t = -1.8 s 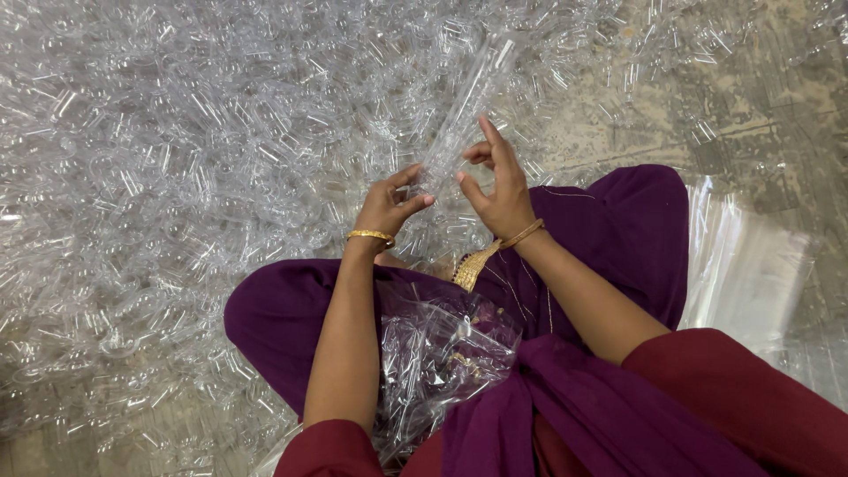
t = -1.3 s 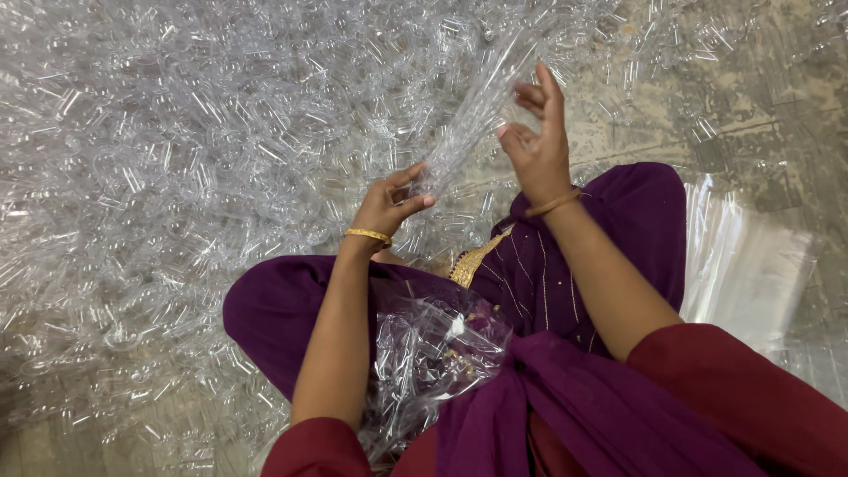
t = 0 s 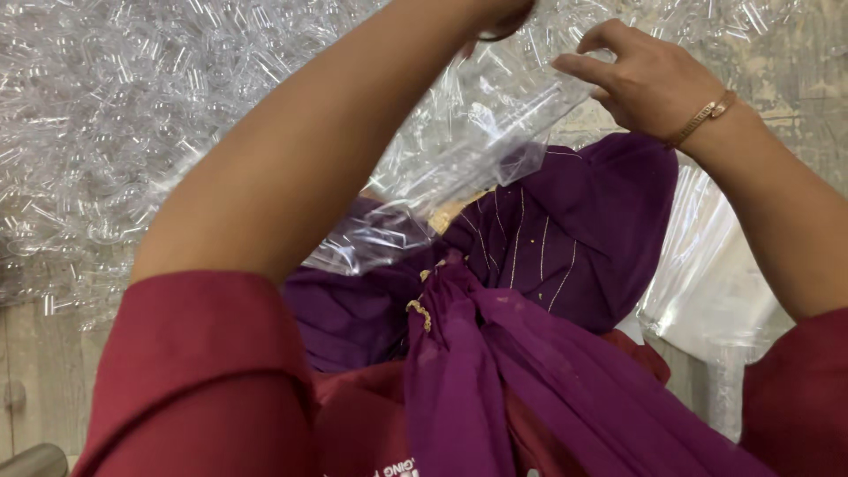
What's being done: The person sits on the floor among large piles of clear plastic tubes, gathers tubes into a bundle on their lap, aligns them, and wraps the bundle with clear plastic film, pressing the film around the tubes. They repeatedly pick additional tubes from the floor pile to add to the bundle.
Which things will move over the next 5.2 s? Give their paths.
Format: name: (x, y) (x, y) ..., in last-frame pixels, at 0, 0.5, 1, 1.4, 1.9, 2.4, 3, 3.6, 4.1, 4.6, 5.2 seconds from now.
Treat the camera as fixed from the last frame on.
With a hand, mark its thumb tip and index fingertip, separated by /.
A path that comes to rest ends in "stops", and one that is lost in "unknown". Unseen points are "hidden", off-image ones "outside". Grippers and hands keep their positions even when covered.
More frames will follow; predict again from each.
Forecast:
clear plastic bag: (431, 179) (530, 139) (556, 225) (559, 252) (524, 224) stops
stack of clear plastic tubes: (493, 143) (524, 133) (468, 229) (482, 244) stops
stack of clear plastic tubes: hidden hidden hidden hidden (389, 109) (424, 117) (415, 111) (432, 108) (433, 99) (424, 104) (421, 92)
left hand: (525, 37)/(510, 38) (820, 154)/(794, 144) (817, 430)/(829, 425) (451, 112)/(466, 77) (400, 126)/(384, 91) (442, 135)/(419, 88) (431, 123)/(405, 88) (439, 136)/(420, 85) (436, 148)/(417, 113) (420, 147)/(401, 104) (410, 145)/(390, 109)
right hand: (595, 97)/(557, 66) (600, 173)/(558, 142) (546, 292)/(519, 273) (713, 323)/(697, 317) (526, 62)/(527, 47) (468, 86)/(467, 72) (446, 104)/(426, 76) (456, 80)/(449, 73) (467, 67)/(459, 52) (508, 31)/(504, 11) (434, 25)/(467, 7)

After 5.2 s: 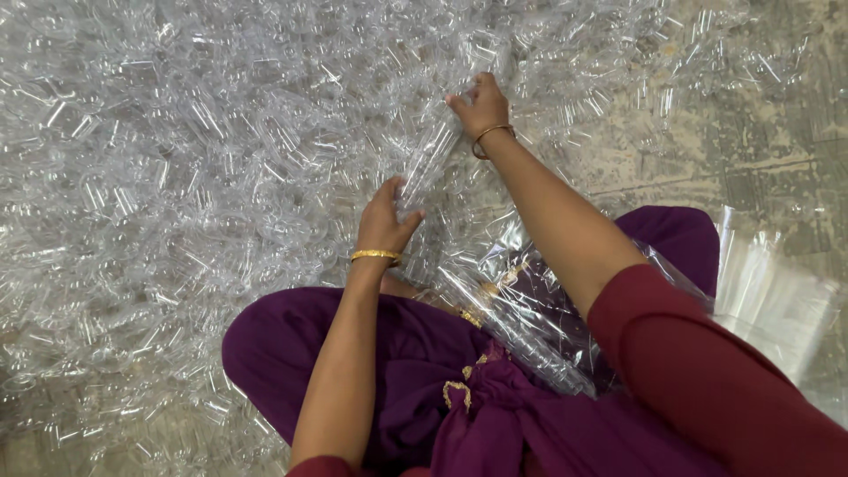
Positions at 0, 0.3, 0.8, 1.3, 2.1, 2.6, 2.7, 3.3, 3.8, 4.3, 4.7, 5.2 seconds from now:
clear plastic bag: (550, 305) (550, 305) (550, 305) (550, 305) (550, 305) (576, 299) (584, 303) (567, 292) (594, 305) (622, 341) (583, 297) (583, 297)
stack of clear plastic tubes: (429, 156) (431, 156) (445, 136) (453, 127) (506, 105) (674, 165) (743, 204) (788, 409) (597, 329) (541, 308) stops
left hand: (422, 211)/(399, 175) (422, 209)/(399, 172) (429, 201)/(411, 161) (428, 202)/(409, 162) (470, 207)/(474, 149) (535, 218)/(536, 203) (559, 200)/(562, 181) (664, 298)/(673, 287) (790, 468)/(841, 407) (599, 285)/(639, 265) (418, 212)/(400, 187) (407, 209)/(389, 190)
right hand: (438, 90)/(470, 68) (474, 136)/(484, 96) (529, 115)/(511, 93) (539, 112)/(537, 77) (469, 217)/(477, 180) (654, 248)/(711, 212) (714, 288)/(780, 256) (800, 451)/(829, 420) (655, 420)/(660, 379) (699, 351)/(681, 339) (682, 212)/(689, 196) (467, 189)/(468, 160)

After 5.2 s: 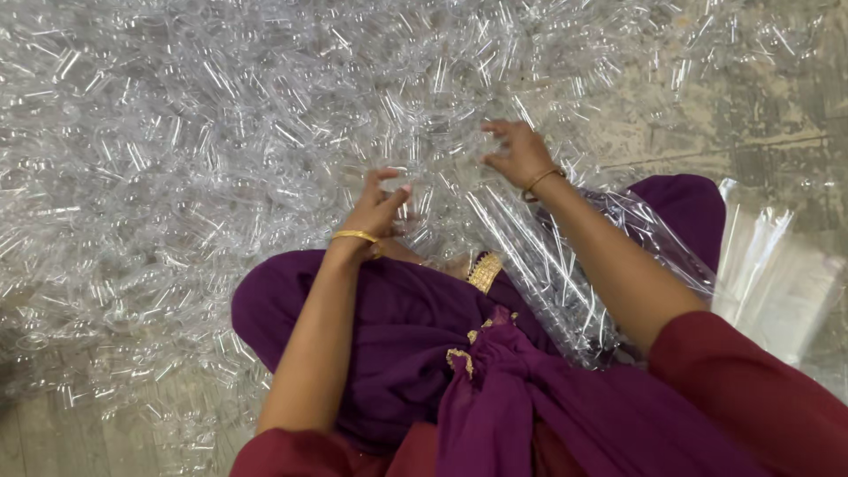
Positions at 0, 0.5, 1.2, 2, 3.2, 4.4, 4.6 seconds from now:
stack of clear plastic tubes: (395, 192) (426, 186) (426, 170) (404, 147) (423, 135) (429, 141) (436, 139)
left hand: (415, 181)/(397, 164) (426, 165)/(425, 157) (445, 177)/(416, 139) (407, 148)/(390, 119) (415, 185)/(399, 120) (397, 187)/(401, 136) (398, 186)/(405, 137)
right hand: (475, 165)/(476, 135) (438, 155)/(424, 124) (446, 148)/(435, 143) (412, 107)/(409, 103) (518, 129)/(529, 99) (528, 132)/(529, 112) (524, 131)/(526, 108)

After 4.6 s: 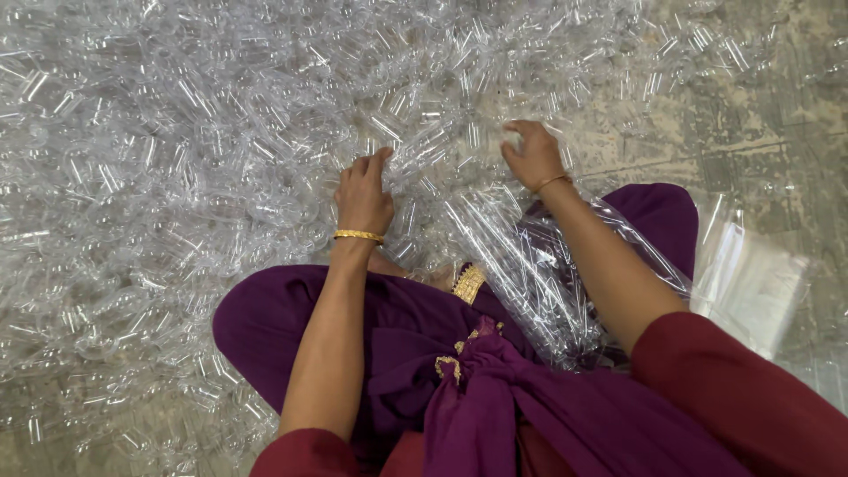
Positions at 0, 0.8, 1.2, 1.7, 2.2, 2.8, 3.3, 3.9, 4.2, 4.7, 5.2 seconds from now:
stack of clear plastic tubes: (417, 152) (423, 153) (427, 146) (442, 146) (369, 114) (412, 121) (429, 119) (446, 125) (392, 104) (341, 72) (519, 84)
left hand: (381, 199)/(387, 151) (399, 198)/(392, 158) (402, 196)/(390, 156) (414, 199)/(401, 158) (406, 159)/(389, 128) (422, 175)/(401, 145) (432, 190)/(414, 151) (434, 201)/(417, 158) (409, 174)/(386, 138) (395, 143)/(370, 109) (547, 155)/(537, 92)
right hand: (504, 143)/(506, 120) (487, 108)/(504, 72) (493, 167)/(502, 139) (498, 107)/(496, 106) (447, 194)/(442, 161) (445, 198)/(431, 168) (449, 182)/(449, 131) (484, 134)/(480, 100) (514, 165)/(500, 145) (500, 155)/(508, 123) (526, 198)/(534, 155)

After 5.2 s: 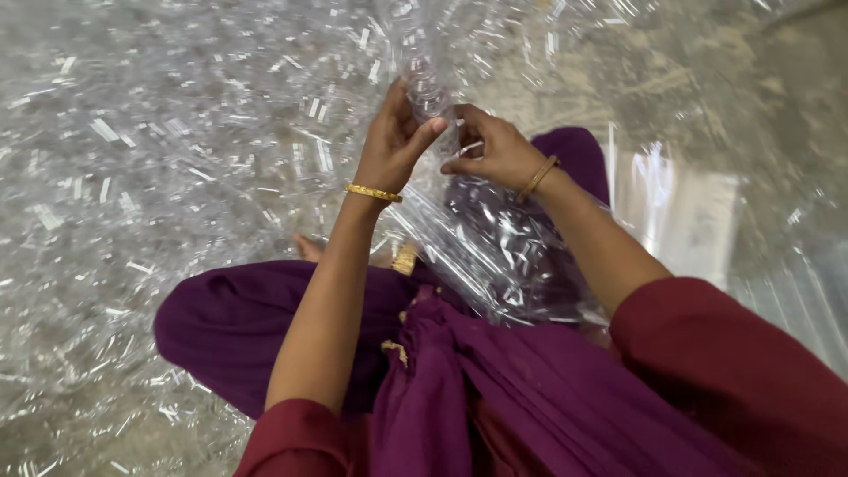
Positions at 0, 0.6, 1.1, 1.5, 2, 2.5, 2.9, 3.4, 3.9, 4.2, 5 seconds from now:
clear plastic bag: (504, 252) (502, 229) (498, 217) stops
stack of clear plastic tubes: (417, 66) (776, 192) (713, 322) (556, 241) (487, 212) (480, 225) hidden hidden hidden hidden hidden
stack of clear plastic tubes: hidden hidden hidden hidden hidden hidden (334, 190) (337, 174) (315, 153) (290, 178) (350, 183)
left hand: (443, 121)/(424, 68) (567, 178)/(573, 171) (617, 252)/(628, 242) (683, 302)/(687, 276) (661, 283)/(689, 258) (329, 187)/(323, 171) (356, 202)/(320, 182) (353, 179)/(339, 164) (280, 144)/(284, 127) (268, 158)/(267, 153) (327, 155)/(333, 147)
right hand: (450, 169)/(451, 130) (696, 292)/(716, 263) (732, 365)/(745, 328) (643, 311)/(662, 267) (574, 253)/(568, 226) (596, 124)/(590, 108) (352, 168)/(339, 129) (382, 163)/(386, 152) (376, 170)/(375, 160) (340, 149)/(347, 144) (361, 122)/(357, 93)

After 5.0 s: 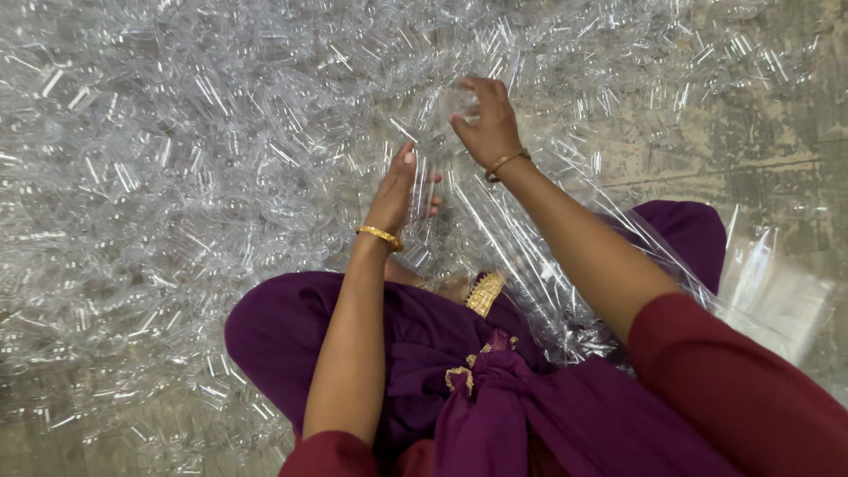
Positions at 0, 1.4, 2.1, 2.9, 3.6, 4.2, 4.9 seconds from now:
stack of clear plastic tubes: (421, 186) (401, 144) (412, 149) (416, 138) (426, 108) (353, 111) (315, 93)
left hand: (409, 154)/(410, 141) (417, 174)/(367, 116) (429, 173)/(396, 128) (418, 170)/(381, 123) (427, 175)/(403, 139) (405, 147)/(369, 114) (388, 142)/(346, 121)
right hand: (449, 124)/(454, 92) (458, 153)/(431, 125) (465, 137)/(469, 85) (455, 135)/(451, 109) (451, 116)/(447, 107) (426, 158)/(425, 100) (456, 134)/(461, 115)

